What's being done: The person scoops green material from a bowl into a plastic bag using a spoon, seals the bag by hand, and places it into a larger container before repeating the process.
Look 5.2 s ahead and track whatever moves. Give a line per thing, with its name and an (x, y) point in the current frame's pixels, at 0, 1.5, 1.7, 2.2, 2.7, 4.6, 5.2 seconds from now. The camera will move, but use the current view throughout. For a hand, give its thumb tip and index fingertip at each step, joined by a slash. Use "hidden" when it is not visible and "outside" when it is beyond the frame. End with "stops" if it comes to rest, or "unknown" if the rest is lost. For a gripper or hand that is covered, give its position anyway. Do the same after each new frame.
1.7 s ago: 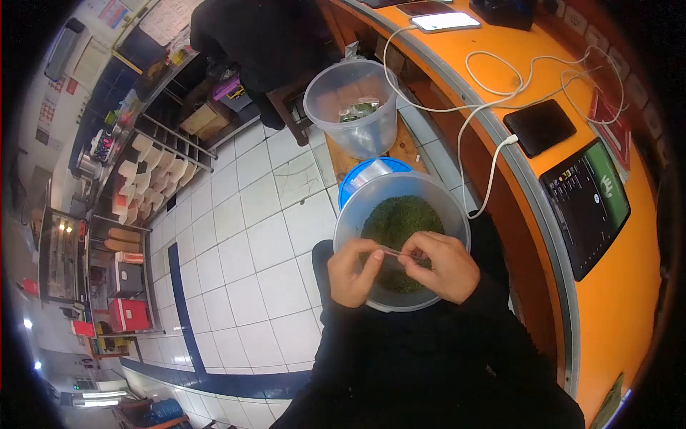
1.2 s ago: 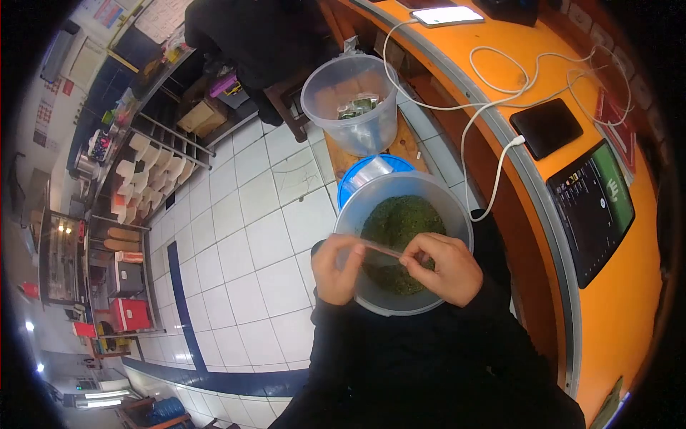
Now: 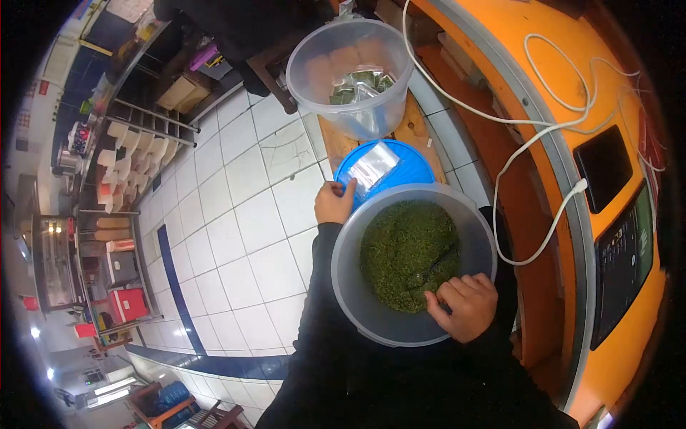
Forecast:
empty clear plastic bag: hidden hidden hidden hidden (362, 184) (362, 183) (287, 254)
stack of clear plastic bags: (373, 166) (365, 181) (365, 180) (360, 191) (368, 185) (372, 181) (372, 204)
left hand: (353, 178)/(338, 185) (346, 192)/(342, 192) (344, 192)/(341, 192) (345, 189)/(344, 194) (348, 189)/(346, 195) (348, 186)/(340, 189) (258, 267)/(262, 258)

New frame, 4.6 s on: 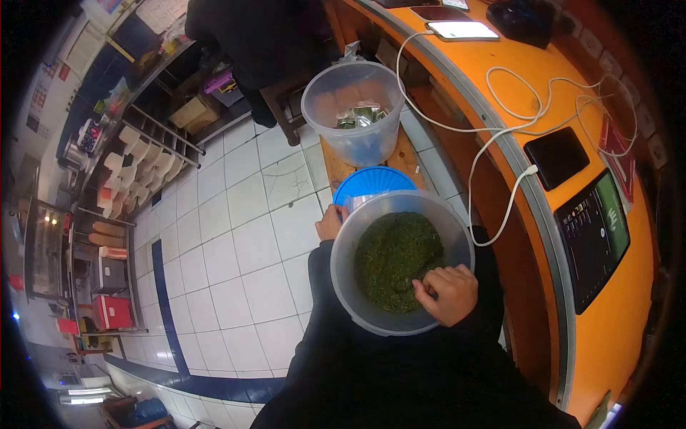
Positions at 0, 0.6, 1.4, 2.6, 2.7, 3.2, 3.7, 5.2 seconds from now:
empty clear plastic bag: (358, 202) (291, 250) (403, 282) (395, 282) (396, 282) (403, 287) (397, 291) (400, 323)
left hand: (346, 203)/(338, 207) (265, 258)/(268, 253) (416, 287)/(408, 284) (411, 293)/(408, 290) (413, 295)/(408, 292) (404, 294)/(399, 296) (394, 287)/(389, 289) (401, 340)/(415, 298)
right hand: (418, 281)/(432, 289) (416, 281)/(428, 282) (418, 289)/(416, 273) (417, 294)/(413, 284) (414, 295)/(418, 292) (424, 285)/(432, 282) (411, 306)/(412, 298) (404, 362)/(386, 320)

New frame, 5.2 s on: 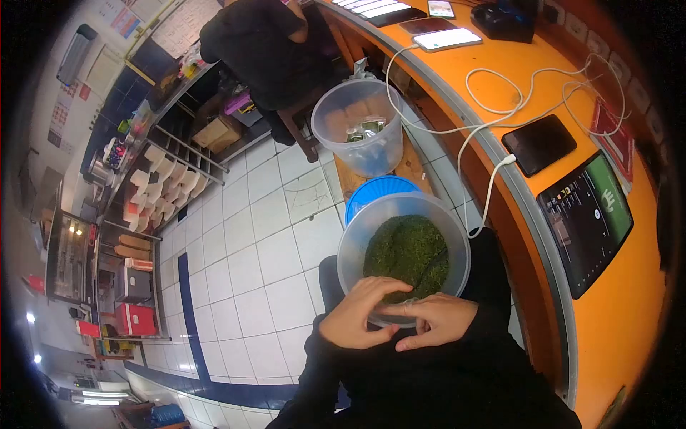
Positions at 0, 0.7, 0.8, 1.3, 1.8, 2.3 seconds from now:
empty clear plastic bag: (394, 309) (399, 303) (398, 303) (369, 261) (363, 263) (364, 263)
left hand: (396, 325)/(407, 285) (404, 310)/(401, 289) (401, 308)/(398, 288) (386, 263)/(376, 248) (381, 262)/(370, 250) (381, 262)/(371, 251)
right hand: (396, 345)/(384, 309) (385, 333)/(395, 317) (383, 333)/(391, 313) (423, 262)/(425, 253) (433, 259)/(433, 251) (431, 269)/(430, 264)

